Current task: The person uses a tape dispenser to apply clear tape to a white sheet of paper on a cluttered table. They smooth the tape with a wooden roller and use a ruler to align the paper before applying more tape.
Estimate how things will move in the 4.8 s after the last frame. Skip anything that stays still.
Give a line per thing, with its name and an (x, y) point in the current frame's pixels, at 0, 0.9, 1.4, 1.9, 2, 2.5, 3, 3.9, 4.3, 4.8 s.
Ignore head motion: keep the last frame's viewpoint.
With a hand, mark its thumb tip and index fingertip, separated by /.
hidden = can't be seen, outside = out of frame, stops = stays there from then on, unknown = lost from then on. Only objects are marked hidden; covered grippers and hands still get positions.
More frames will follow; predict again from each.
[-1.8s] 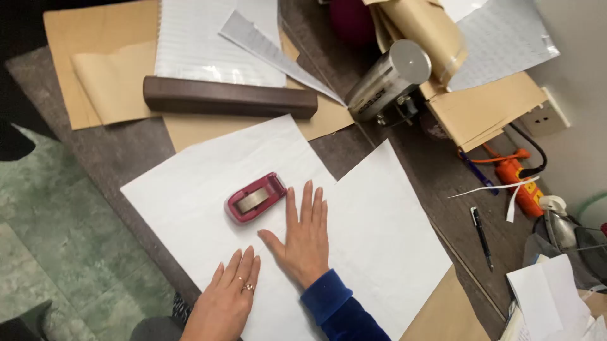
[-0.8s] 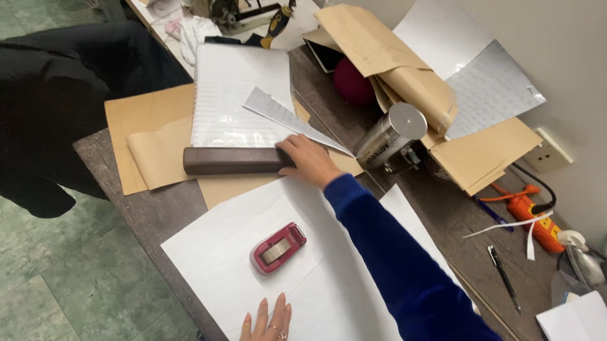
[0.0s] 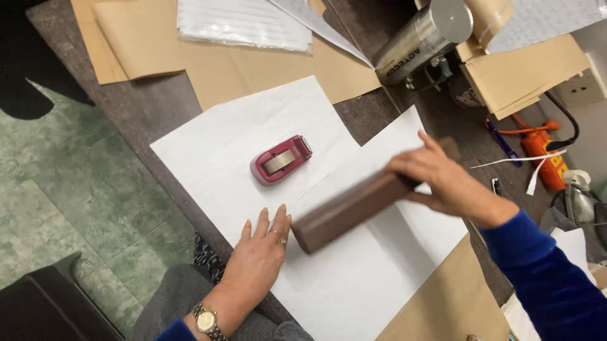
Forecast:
long brown wooden block: (373, 197) (346, 218) stops
left hand: (271, 247)/(286, 217) (271, 248)/(288, 216) (270, 246)/(289, 215) (269, 247)/(288, 215) (270, 248)/(287, 215) (276, 250)/(284, 217) (270, 259)/(266, 240) (279, 191)/(266, 152) (293, 173)/(277, 142) (292, 174)/(279, 144)
right hand: (398, 195)/(385, 167) (363, 216)/(346, 194) (347, 180)/(342, 158) (350, 174)/(347, 154) (348, 177)/(341, 157) (346, 179)/(340, 161) (344, 179)/(338, 162) (318, 138)/(311, 130) (295, 140)/(290, 141) (292, 148)/(293, 149)

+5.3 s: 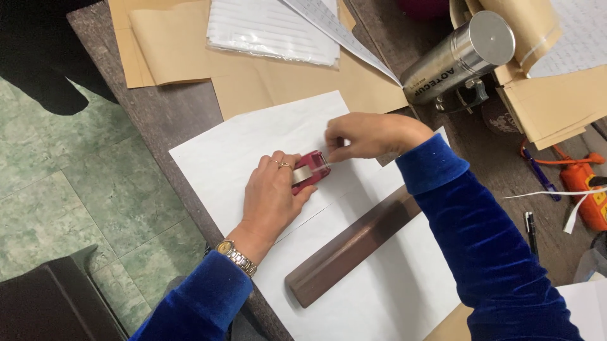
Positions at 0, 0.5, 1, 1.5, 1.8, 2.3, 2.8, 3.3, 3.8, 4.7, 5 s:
strip of clear tape: (326, 160) (336, 151) (342, 153) (310, 233) (301, 244) (278, 236) (270, 240) (273, 242) (274, 238) (275, 233) (283, 249)
left hand: (309, 191)/(297, 160) (309, 190)/(297, 160) (315, 194)/(299, 156) (257, 208)/(288, 223) (283, 253)/(279, 238) (259, 242)/(254, 238) (249, 250)/(244, 247) (258, 254)/(241, 239) (255, 246)/(250, 241) (243, 239)/(242, 234) (242, 212)/(267, 222)
right hand: (329, 157)/(336, 155) (349, 146)/(354, 146) (355, 152)/(359, 151) (324, 237)/(336, 233) (318, 244)/(328, 239) (298, 236)/(298, 222) (285, 239)/(288, 232) (288, 237)/(287, 223) (288, 234)/(291, 227) (295, 229)/(298, 223) (296, 254)/(298, 247)

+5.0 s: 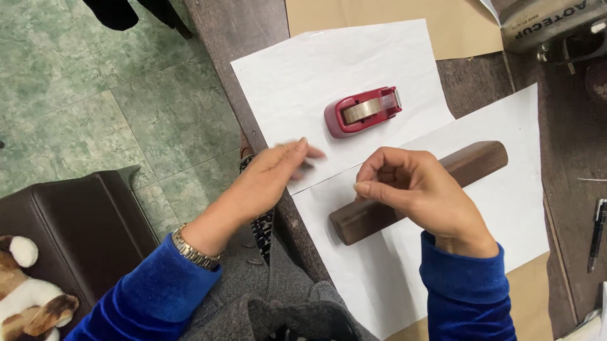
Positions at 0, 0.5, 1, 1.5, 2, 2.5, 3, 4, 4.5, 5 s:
strip of clear tape: (341, 184) (343, 178) (329, 174) (322, 177) (321, 178) (321, 163) (318, 165) (320, 167) (320, 169) (315, 174)
left hand: (306, 137)/(323, 156) (321, 183)/(319, 188) (303, 175)/(299, 178) (298, 179)/(297, 181) (302, 182)/(299, 183) (295, 169)/(293, 169) (297, 170)/(295, 169) (298, 174)/(297, 177) (300, 175)/(299, 179) (294, 175)/(292, 180)
right hand: (355, 190)/(357, 185) (360, 179)/(363, 176) (344, 176)/(349, 171) (337, 176)/(343, 173) (338, 178)/(342, 173) (336, 164)/(341, 161) (335, 165)/(341, 161) (337, 166)/(341, 161) (338, 164)/(343, 162) (330, 170)/(335, 171)

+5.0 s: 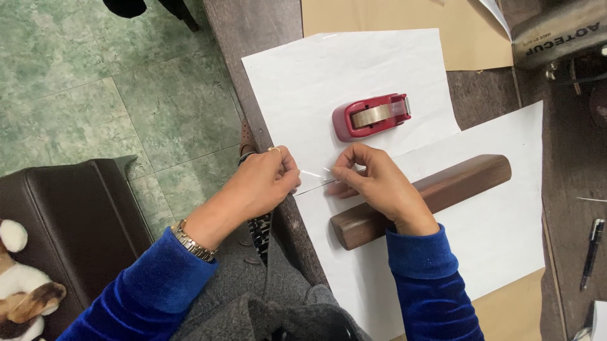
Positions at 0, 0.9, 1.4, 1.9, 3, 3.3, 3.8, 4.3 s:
strip of clear tape: (316, 174) (305, 175) (304, 176) (302, 174) (309, 168) (309, 167) (308, 167) (308, 175)
left hand: (295, 173)/(291, 178) (292, 170)/(288, 178) (290, 172)/(287, 182) (287, 166)/(286, 174) (292, 188)/(293, 161) (292, 188)/(294, 161) (293, 192)/(294, 163) (294, 196)/(293, 167)
right hand: (331, 171)/(336, 172) (312, 176)/(316, 178) (312, 177)/(316, 179) (312, 177)/(316, 179) (329, 162)/(334, 164) stops

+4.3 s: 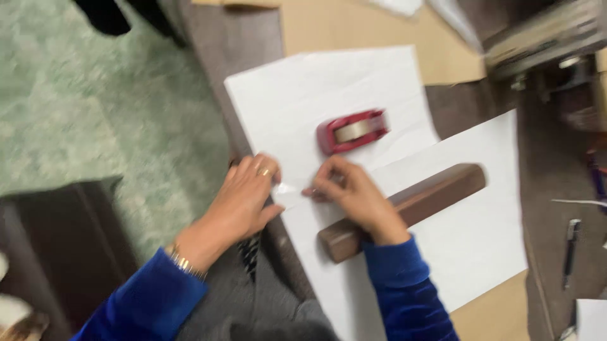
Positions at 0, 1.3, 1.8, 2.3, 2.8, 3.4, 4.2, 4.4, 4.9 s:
left hand: (280, 212)/(277, 184) (321, 211)/(331, 191) (313, 209)/(330, 187) (314, 207)/(330, 186) (306, 217)/(316, 190) (272, 234)/(290, 212) (268, 237)/(290, 213) (269, 236)/(289, 213) (288, 207)/(282, 199)
right hand: (312, 181)/(315, 182) (466, 119)/(510, 86) (429, 90)/(459, 48) (427, 91)/(452, 54) (426, 108)/(452, 69) (426, 117)/(450, 79) stops

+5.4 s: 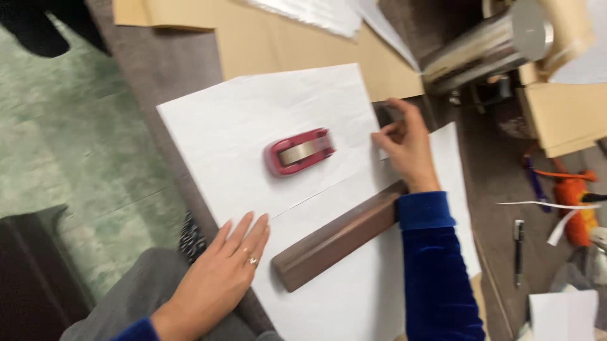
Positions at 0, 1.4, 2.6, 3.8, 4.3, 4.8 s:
strip of clear tape: hidden hidden (295, 236) (267, 226) stops
left hand: (251, 263)/(269, 231) (258, 257)/(277, 227) (266, 244)/(262, 244) (243, 230)/(237, 228) (242, 235)/(236, 227) (242, 238)/(231, 222)
right hand: (374, 136)/(388, 102) (376, 134)/(387, 102) (325, 223)/(326, 244) (289, 223)/(292, 219) (288, 222)/(289, 214) (285, 223)/(286, 216)

